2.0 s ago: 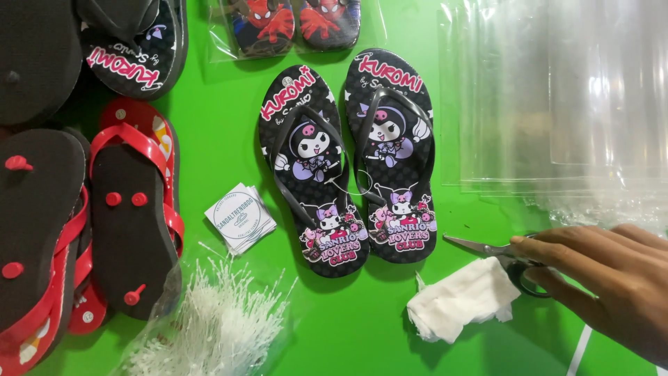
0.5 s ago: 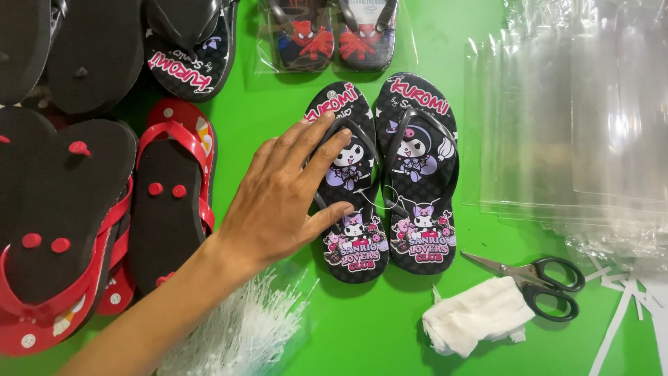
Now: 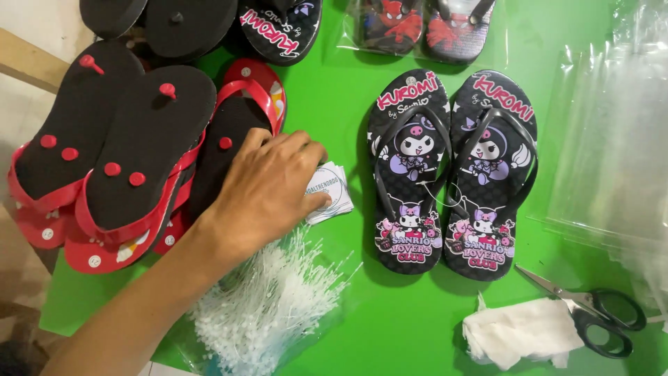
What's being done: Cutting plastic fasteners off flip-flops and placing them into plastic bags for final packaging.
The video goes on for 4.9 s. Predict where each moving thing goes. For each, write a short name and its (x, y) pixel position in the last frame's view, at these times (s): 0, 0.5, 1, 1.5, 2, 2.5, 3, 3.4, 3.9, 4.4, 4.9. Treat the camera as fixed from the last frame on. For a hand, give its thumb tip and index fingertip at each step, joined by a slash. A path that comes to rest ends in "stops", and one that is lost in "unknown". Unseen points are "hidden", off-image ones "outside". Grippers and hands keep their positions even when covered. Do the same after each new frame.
white square logo label: (325, 191) (331, 185) (334, 178) (421, 162) (410, 170) (410, 175) (408, 178) (405, 178) (407, 182) stops
left hand: (330, 201)/(319, 165) (330, 190)/(324, 181) (337, 190)/(332, 182) (416, 176)/(402, 152) (391, 150)/(406, 127) (414, 268)/(396, 184) (409, 287)/(400, 184) (406, 281)/(404, 180) (407, 280)/(398, 183) (406, 279)/(399, 184) (405, 280)/(403, 183)

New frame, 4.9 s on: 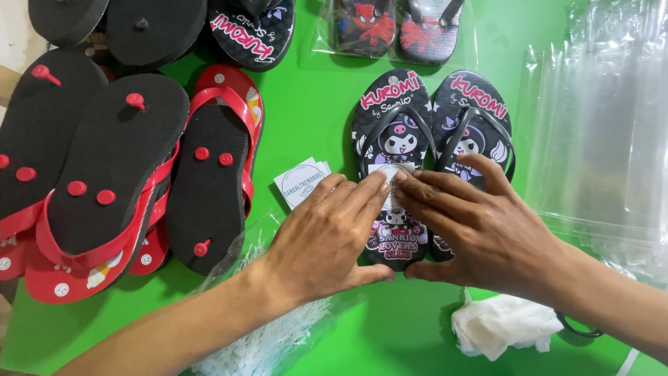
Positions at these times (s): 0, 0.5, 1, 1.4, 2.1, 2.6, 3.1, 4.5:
white square logo label: (390, 185) (389, 185) (389, 182) (390, 181) (388, 179) (388, 180) (392, 178) (405, 176)
left hand: (393, 280)/(386, 185) (392, 279)/(389, 186) (393, 273)/(389, 190) (392, 273)/(387, 190) (395, 271)/(388, 181) (394, 270)/(389, 184) (395, 269)/(394, 195) (424, 251)/(426, 169)
right hand: (403, 272)/(395, 194) (405, 274)/(397, 184) (403, 268)/(406, 185) (401, 267)/(406, 186) (405, 268)/(399, 177) (405, 267)/(398, 177) (455, 273)/(459, 163) outside/(634, 182)

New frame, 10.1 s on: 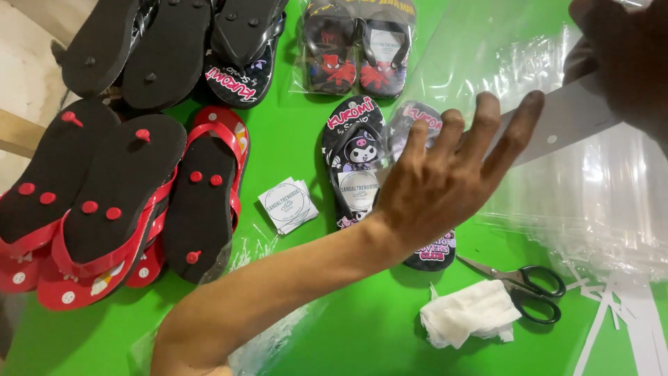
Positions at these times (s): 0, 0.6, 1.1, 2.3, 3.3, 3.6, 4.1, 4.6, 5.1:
clear plastic bag with white header: (501, 68) (470, 47) (463, 72) (456, 89) (442, 84) (439, 78) (391, 54) (350, 24) (318, 18)
left hand: (504, 147)/(528, 102) (469, 102)/(465, 21) (475, 110)/(473, 8) (500, 180)/(522, 170) (540, 185)/(522, 207) (529, 172)/(517, 189) (478, 130)/(491, 117) (398, 30)/(409, 23) (356, 29)/(365, 20)
right hand: (587, 8)/(577, 77) (467, 88)/outside (483, 90)/outside (379, 122)/(386, 76) (362, 80)/outside (352, 84)/outside (390, 147)/(381, 94) (421, 163)/(417, 146) (415, 167)/(389, 155)

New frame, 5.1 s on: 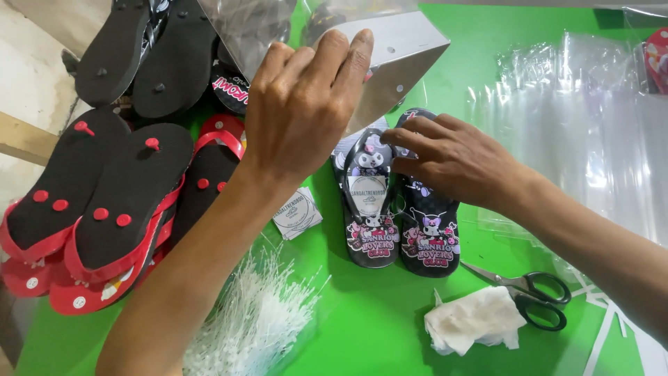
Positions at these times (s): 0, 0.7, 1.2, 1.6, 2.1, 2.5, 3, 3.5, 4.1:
pair of black Kuromi flip-flops: (399, 191) (487, 159) (505, 165) (432, 166) (407, 169) (402, 173) (391, 173) (388, 170) (390, 161)
clear plastic bag with white header: (318, 31) (324, 36) (360, 70) (375, 79) (361, 85) (368, 94) (371, 105) (368, 111) (373, 116)
left hand: (354, 41)/(363, 33) (372, 47)/(376, 41) (430, 96)/(435, 78) (422, 123)/(431, 123) (392, 148)/(415, 135) (397, 163)/(424, 154) (418, 181)/(432, 164) (407, 181)/(424, 166) (415, 183)/(423, 176)
right hand: (413, 173)/(389, 161) (509, 173)/(506, 148) (472, 152)/(482, 133) (429, 181)/(435, 162) (459, 253)/(444, 190) (434, 257)/(423, 207) (415, 256)/(404, 211) (405, 244)/(421, 205) (428, 248)/(420, 213)

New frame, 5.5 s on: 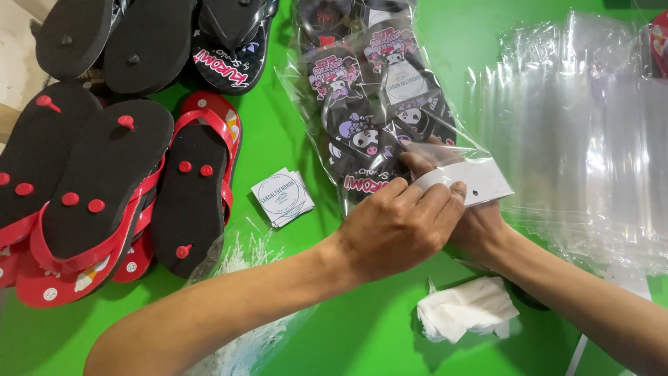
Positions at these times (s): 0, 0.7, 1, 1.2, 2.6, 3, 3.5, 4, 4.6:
pair of black Kuromi flip-flops: (381, 115) (384, 114) (384, 112) (384, 115) (405, 130) (401, 128) (403, 128) (391, 120) (392, 119)
clear plastic bag with white header: (384, 115) (388, 115) (388, 114) (389, 118) (409, 142) (406, 141) (409, 141) (398, 133) (399, 132)
left hand: (446, 201)/(460, 185) (442, 199)/(455, 185) (456, 200)/(457, 194) (456, 207)/(463, 194) (442, 212)/(452, 203) (450, 223)/(461, 207) (449, 225)/(474, 198) (442, 222)/(462, 198) (444, 223)/(461, 197)
right hand: (418, 191)/(406, 159) (422, 197)/(415, 163) (417, 194)/(384, 173) (413, 195)/(383, 169) (454, 240)/(446, 240) (428, 210)/(392, 184) (443, 245)/(455, 259) (431, 223)/(433, 215) (416, 229)/(402, 193)

